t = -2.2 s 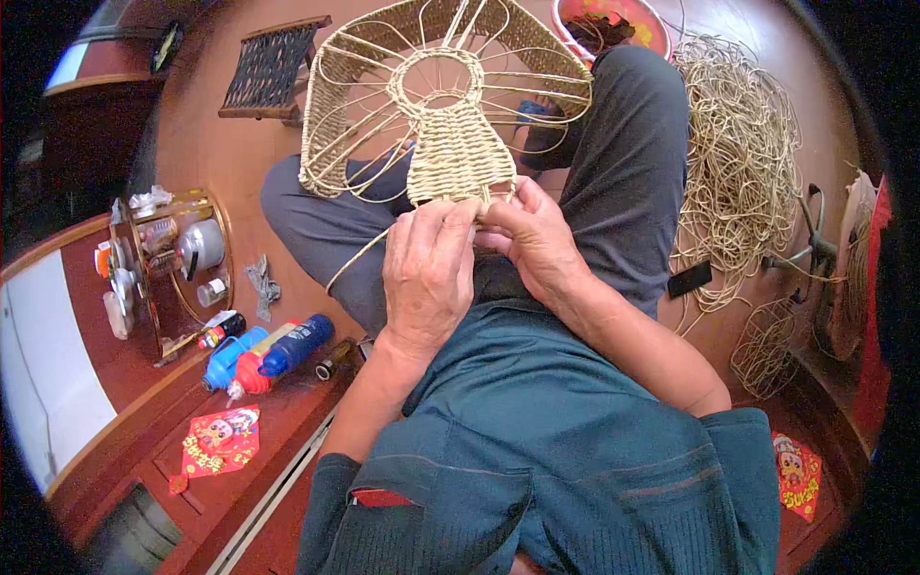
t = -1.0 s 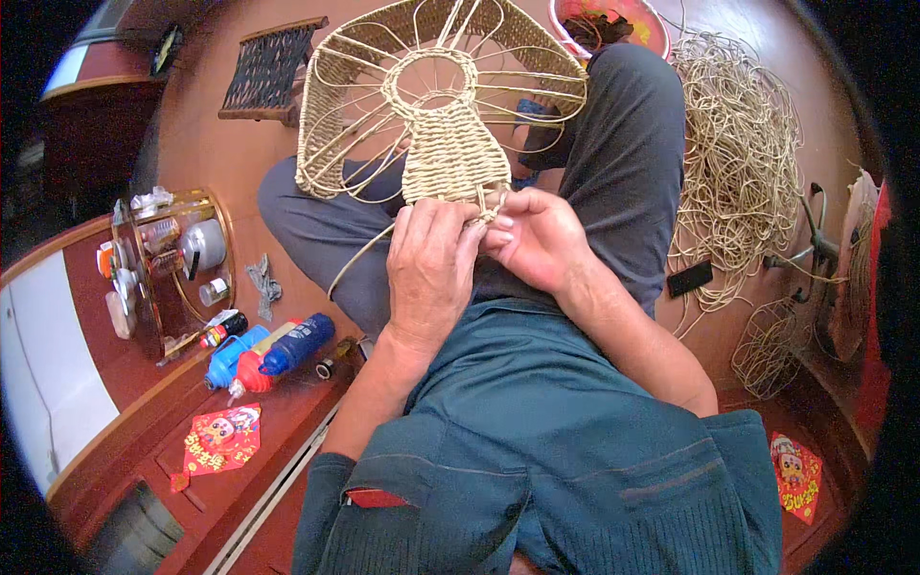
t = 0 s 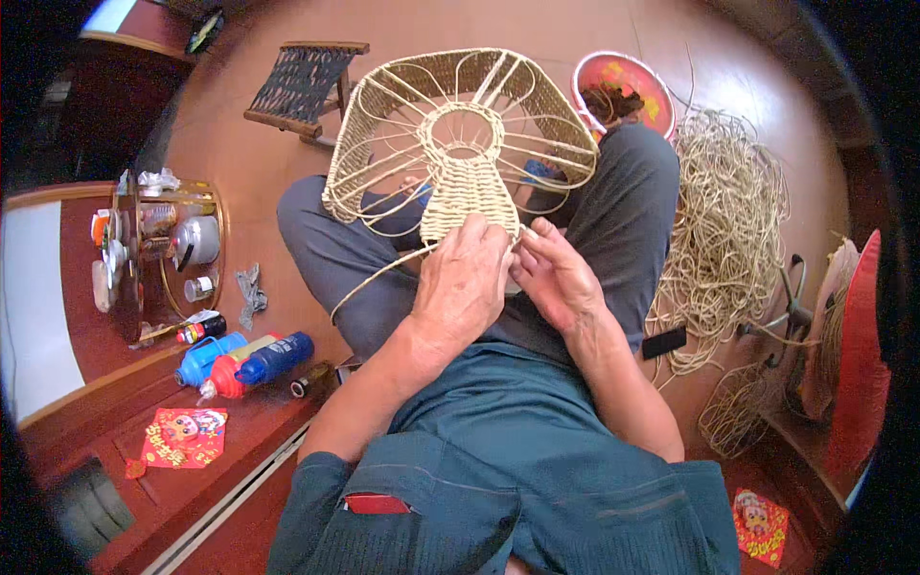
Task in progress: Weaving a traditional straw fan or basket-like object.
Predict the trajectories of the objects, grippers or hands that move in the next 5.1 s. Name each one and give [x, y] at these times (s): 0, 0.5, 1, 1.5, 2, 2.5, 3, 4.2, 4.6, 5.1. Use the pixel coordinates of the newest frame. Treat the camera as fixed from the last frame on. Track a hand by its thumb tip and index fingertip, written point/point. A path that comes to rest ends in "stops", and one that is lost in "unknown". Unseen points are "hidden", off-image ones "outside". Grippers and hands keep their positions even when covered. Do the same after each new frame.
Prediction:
straw weaving strand: [379, 273] [380, 274] [381, 277] [603, 224] [654, 257] [632, 278] [621, 302] [609, 291] stops
left hand: [506, 255]/[498, 245] [509, 263]/[507, 255] [507, 270]/[512, 257] [505, 259]/[511, 234] [505, 264]/[513, 230] [508, 259]/[519, 227] [506, 261]/[528, 220] [504, 253]/[505, 197] [506, 260]/[513, 210] [504, 265]/[511, 208]
right hand: [534, 233]/[536, 222] [528, 246]/[528, 238] [535, 227]/[528, 228] [713, 216]/[723, 221] [801, 253]/[802, 265] [766, 248]/[776, 245] [525, 262]/[511, 238] [527, 256]/[530, 210] [532, 243]/[527, 237] [527, 242]/[517, 244]

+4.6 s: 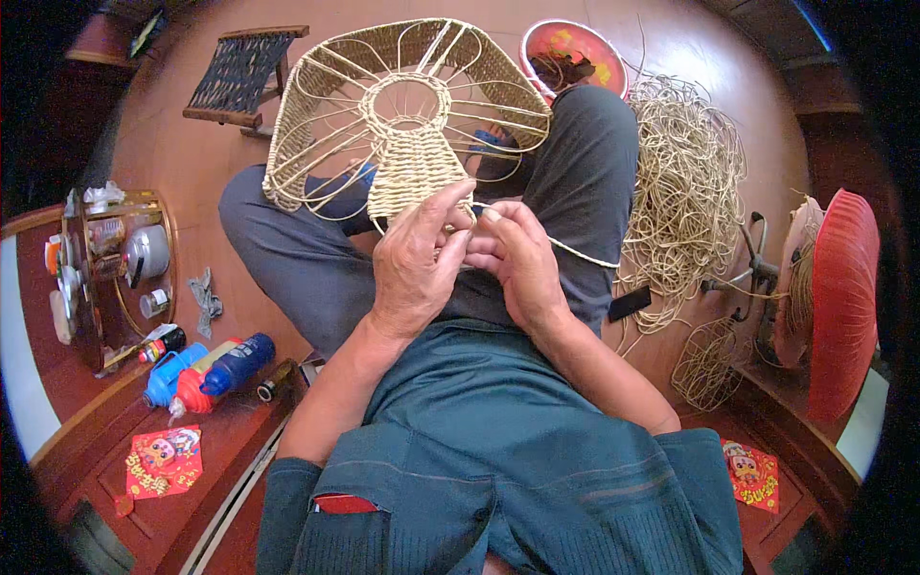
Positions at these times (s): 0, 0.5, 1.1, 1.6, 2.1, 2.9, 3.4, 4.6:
straw weaving strand: [572, 252] [577, 252] [533, 190] [620, 231] [531, 219] [549, 224] [549, 224] [564, 221]
left hand: [463, 232]/[467, 179] [461, 238]/[465, 177] [447, 213]/[450, 169] [468, 225]/[474, 183] [464, 224]/[478, 168] [426, 206]/[427, 177] [447, 217]/[454, 202] [442, 251]/[452, 231]
right hand: [489, 213]/[483, 207] [484, 211]/[473, 215] [607, 182]/[592, 208] [792, 229]/[788, 247] [588, 215]/[582, 200] [471, 219]/[456, 217] [469, 224]/[459, 217] [461, 242]/[470, 214]

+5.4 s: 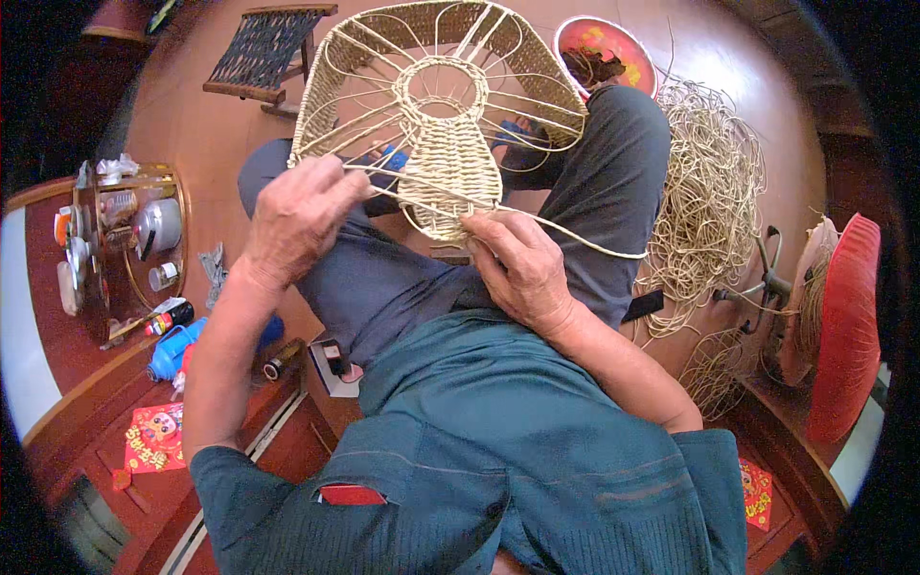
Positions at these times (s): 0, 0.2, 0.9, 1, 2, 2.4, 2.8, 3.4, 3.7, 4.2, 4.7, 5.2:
straw weaving strand: [424, 187] [420, 171] [379, 229] [382, 222] [573, 241] [576, 241] [577, 242] [531, 190] [493, 160] [346, 244] [300, 262] [306, 253]
left hand: [360, 194]/[355, 184] [361, 136]/[353, 126] [322, 223]/[330, 203] [360, 233]/[367, 212] [454, 217]/[449, 185] [438, 218]/[437, 185] [432, 217]/[417, 189] [411, 220]/[414, 183] [394, 224]/[391, 195] [273, 252]/[281, 235] [199, 281]/[203, 279] [200, 273]/[203, 271]
right hand: [477, 246]/[470, 220] [477, 251]/[466, 221] [475, 248]/[469, 221] [473, 248]/[469, 221] [467, 243]/[470, 225] [466, 242]/[473, 226] [470, 243]/[476, 231] [467, 238]/[474, 228] [469, 236]/[470, 222] [429, 247]/[415, 227] [409, 245]/[409, 238] [407, 253]/[406, 243]

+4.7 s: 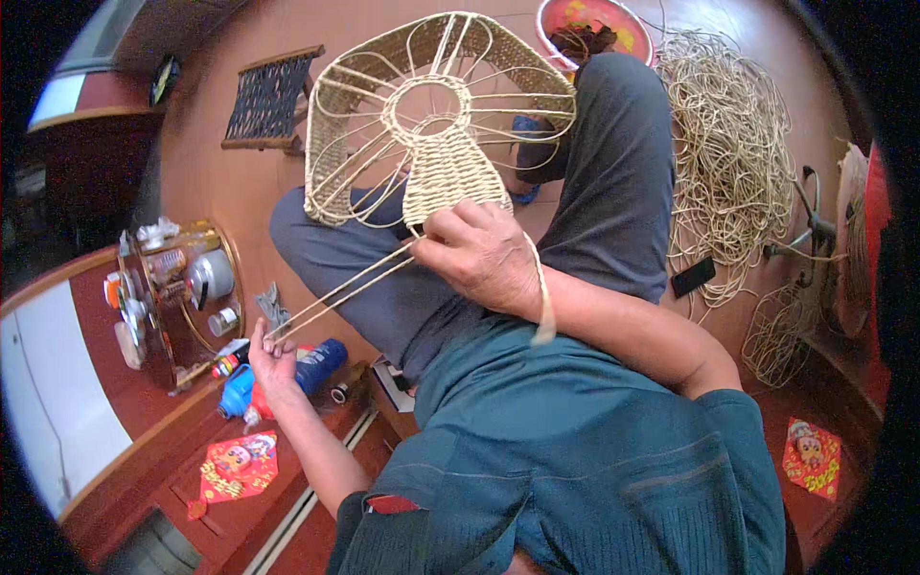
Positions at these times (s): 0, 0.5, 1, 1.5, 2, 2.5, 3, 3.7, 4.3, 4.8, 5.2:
straw weaving strand: [345, 290] [349, 281] [393, 252] [369, 247] [369, 265] [364, 266] [304, 310] [349, 215] [357, 232] [355, 233] [360, 247]
left hand: [255, 320]/[259, 318] [255, 312]/[257, 310] [367, 259]/[366, 254] [327, 288]/[327, 273] [435, 239]/[428, 206] [298, 296]/[309, 269] [159, 366]/[167, 370] [436, 237]/[434, 232] [454, 246]/[446, 228] stops
right hand: [438, 260]/[436, 254] [436, 268]/[433, 259] [434, 256]/[444, 247] [442, 243]/[453, 233] [452, 248]/[458, 241] [434, 249]/[439, 235] [431, 253]/[435, 247] [454, 214]/[463, 206] [508, 206]/[515, 180] [461, 224]/[456, 202] [476, 219]/[464, 200]

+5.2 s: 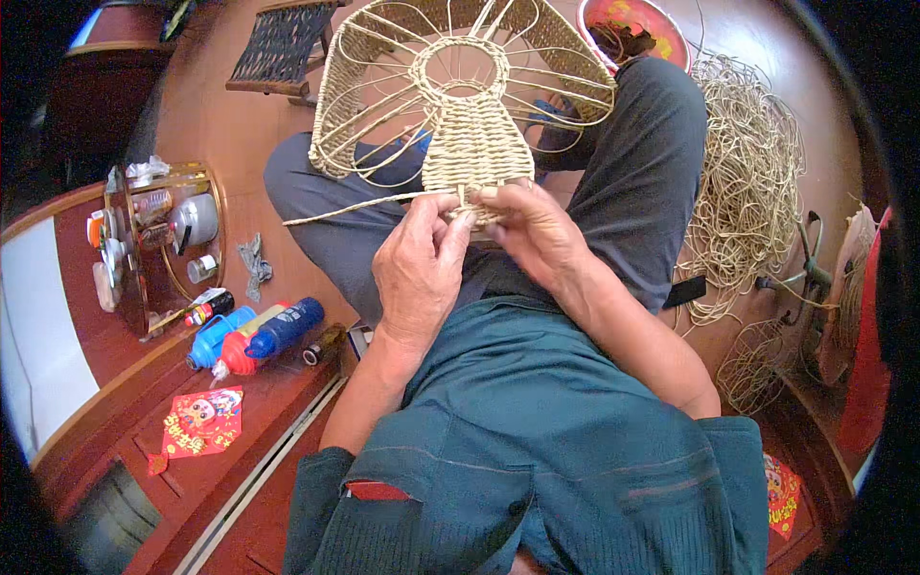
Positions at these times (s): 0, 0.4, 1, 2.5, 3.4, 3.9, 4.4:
straw weaving strand: [359, 206] [362, 209] [374, 209] [368, 206] [368, 210] [569, 169] [662, 193]
left hand: [464, 217]/[450, 205] [464, 217]/[459, 200] [490, 227]/[494, 194] [504, 209]/[506, 187] [512, 201]/[515, 192] [507, 198]/[509, 192] [523, 196]/[513, 196]
right hand: [488, 193]/[476, 172] [483, 192]/[488, 165] [511, 199]/[501, 177] [538, 178]/[544, 173] [554, 180]/[527, 189] [622, 187]/[615, 175] [792, 210]/[795, 207]

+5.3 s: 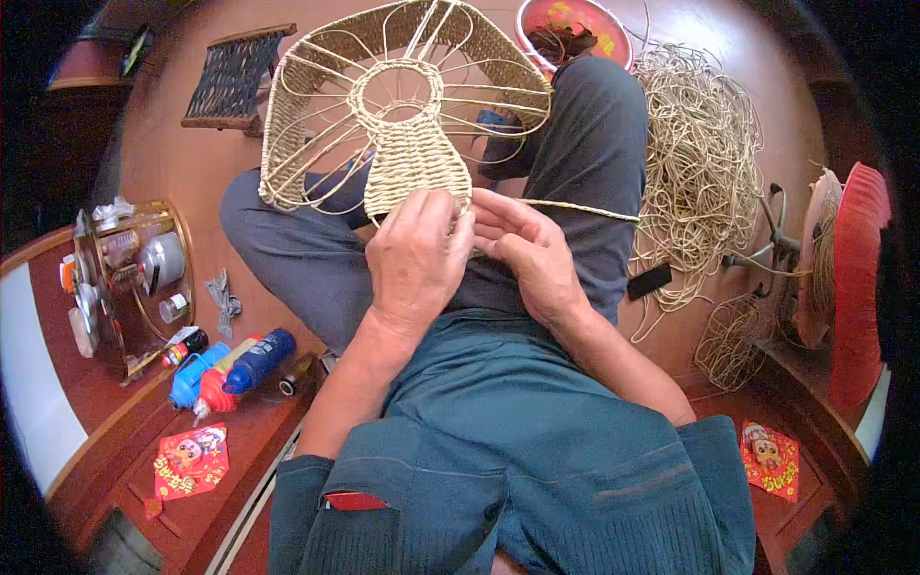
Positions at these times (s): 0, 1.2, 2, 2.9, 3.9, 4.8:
straw weaving strand: [568, 206] [589, 217] [235, 205] [347, 157] [342, 180] [464, 81]
left hand: [462, 214]/[450, 216] [453, 211]/[457, 197] [51, 250]/[51, 235] [427, 212]/[433, 195] [453, 227]/[440, 204] [363, 97]/[349, 89]
right hand: [489, 241]/[471, 192] [466, 223]/[472, 206] [478, 197]/[474, 205] [474, 204]/[464, 200] [466, 204]/[456, 208] [448, 208]/[446, 180]

